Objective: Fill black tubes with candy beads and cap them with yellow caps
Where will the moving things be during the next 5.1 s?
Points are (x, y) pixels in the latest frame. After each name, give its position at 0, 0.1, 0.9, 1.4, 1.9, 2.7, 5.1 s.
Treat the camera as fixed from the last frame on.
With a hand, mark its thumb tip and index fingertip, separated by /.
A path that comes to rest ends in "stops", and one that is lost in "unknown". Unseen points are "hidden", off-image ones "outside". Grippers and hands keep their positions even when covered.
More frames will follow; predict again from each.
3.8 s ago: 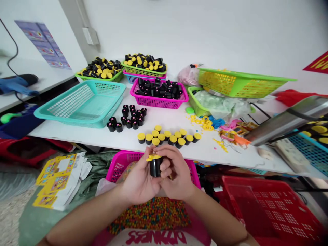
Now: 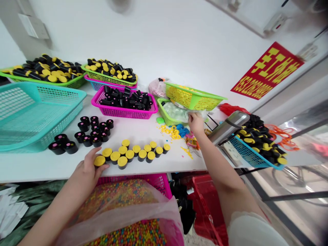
black tube: (71, 147) (71, 147) (71, 147) (71, 147) (71, 147) (53, 159) (75, 171)
yellow flip cap: hidden hidden hidden hidden hidden (179, 142) (74, 166)
left hand: (105, 162)/(100, 148) (106, 162)/(100, 148) (106, 162)/(100, 149) (108, 167)/(96, 150) (69, 154)/(55, 141) (65, 156)/(54, 153) (84, 166)/(67, 155)
right hand: (190, 116)/(187, 114) (189, 117)/(187, 113) (187, 115)/(192, 110) (188, 124)/(190, 119) (176, 138)/(171, 137) (178, 140)/(174, 134) (179, 135)/(177, 133)

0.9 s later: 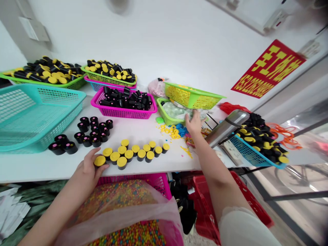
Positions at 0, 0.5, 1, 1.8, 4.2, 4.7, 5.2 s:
black tube: (71, 148) (71, 148) (71, 148) (53, 159) (74, 171) (79, 165) (79, 165)
yellow flip cap: hidden hidden hidden (177, 142) (73, 166) (79, 160) (79, 160)
black tube: hidden hidden hidden (76, 147) (76, 147) (76, 147) (67, 154)
yellow flip cap: hidden hidden hidden hidden hidden (184, 129) (167, 145)
left hand: (105, 163)/(100, 149) (107, 167)/(95, 150) (68, 155)/(55, 142) (64, 157)/(53, 153) (83, 166)/(66, 156) (70, 160)/(75, 147) (74, 154)/(62, 149)
right hand: (187, 115)/(191, 110) (187, 124)/(189, 119) (175, 138)/(171, 137) (176, 140)/(172, 134) (178, 135)/(177, 133) (185, 131)/(184, 128) (170, 147)/(163, 148)

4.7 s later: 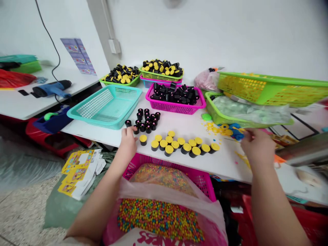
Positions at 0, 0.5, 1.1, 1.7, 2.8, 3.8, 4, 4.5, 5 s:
black tube: (135, 130) (133, 133) (162, 165) (166, 174) hidden (146, 141) stops
yellow flip cap: (242, 131) (221, 145) (166, 168) (167, 168) (170, 179) (147, 138) stops
black tube: (128, 124) (128, 124) (128, 124) (128, 124) (128, 124) (128, 124) (128, 124) (129, 126) (160, 168)
yellow flip cap: hidden hidden hidden hidden hidden hidden hidden (225, 126) (168, 166)
left hand: (134, 138)/(137, 130) (137, 134)/(131, 129) (162, 170)/(164, 158) (162, 158)/(162, 151) (169, 186)/(170, 169) (147, 145)/(139, 129) (141, 139)/(135, 125) (131, 129)/(127, 124) (170, 178)/(163, 164)
right hand: (245, 133)/(244, 129) (231, 146)/(221, 145) (169, 163)/(167, 157) (166, 186)/(167, 162) (168, 190)/(168, 160) (230, 135)/(225, 130) (230, 130)/(230, 126) (229, 130)/(230, 127) (183, 175)/(176, 170)

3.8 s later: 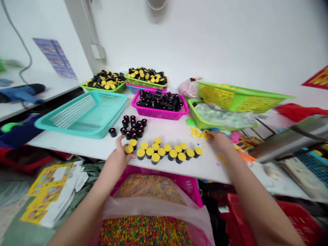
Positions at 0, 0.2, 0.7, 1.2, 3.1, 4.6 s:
black tube: (113, 132) (113, 132) (113, 136) (142, 183) (116, 153) (131, 154)
yellow flip cap: hidden hidden (205, 132) (151, 179) (115, 148) (131, 151)
black tube: hidden hidden hidden hidden (130, 138) (134, 131)
left hand: (132, 155)/(124, 138) (125, 149)/(119, 134) (115, 138)/(111, 133) (151, 194)/(145, 177) (123, 154)/(108, 138) (138, 133)/(134, 128)
right hand: (210, 139)/(206, 134) (210, 134)/(210, 131) (208, 136)/(208, 133) (165, 188)/(156, 186) (199, 135)/(196, 131) (204, 144)/(204, 139)

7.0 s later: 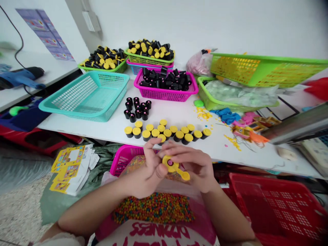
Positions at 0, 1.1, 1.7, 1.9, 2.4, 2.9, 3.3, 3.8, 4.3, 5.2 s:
yellow flip cap: (171, 163) hidden (155, 136) (161, 130) (163, 127) (163, 127) hidden hidden hidden hidden
black tube: (133, 118) (133, 118) (133, 118) (133, 118) (133, 118) (131, 115) (160, 138) (162, 151) (166, 168) (162, 140)
yellow flip cap: hidden hidden hidden hidden hidden (206, 108) (169, 133) (162, 146) (166, 158) (162, 135)
bunch of yellow-capped black tubes: (172, 133) (172, 133) (170, 130) (175, 123) (175, 120) stops
right hand: (176, 177)/(168, 159) (198, 131)/(200, 116) (174, 145)/(177, 120) (177, 137)/(178, 115) (209, 115)/(208, 113) (210, 110)/(206, 105) (175, 130)/(169, 123) (166, 151)/(166, 140) (170, 167)/(169, 154) (189, 139)/(201, 113)

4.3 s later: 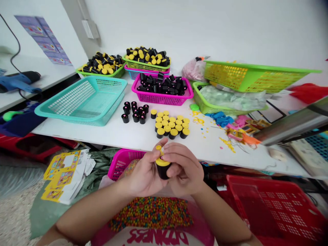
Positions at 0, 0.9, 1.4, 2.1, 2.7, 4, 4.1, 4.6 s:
black tube: (163, 171) (160, 144) (155, 135) stops
yellow flip cap: (163, 161) (160, 139) (155, 131) stops
black tube: (125, 118) (125, 118) (125, 118) (126, 120) (162, 165) (169, 157) (165, 151) (152, 137)
yellow flip cap: hidden hidden hidden (201, 115) (172, 167) (168, 160) (164, 153) (151, 135)
left hand: (162, 148)/(169, 140) (158, 142)/(151, 128) (157, 137)/(149, 121) (132, 123)/(127, 119) (171, 181)/(167, 164) (166, 166)/(172, 165) (165, 161)/(169, 158) (155, 141)/(149, 125)
right hand: (168, 171)/(166, 157) (185, 142)/(196, 118) (197, 122)/(196, 118) (204, 117)/(204, 115) (180, 178)/(181, 178) (165, 166)/(158, 156) (165, 158)/(160, 150) (200, 114)/(195, 113)

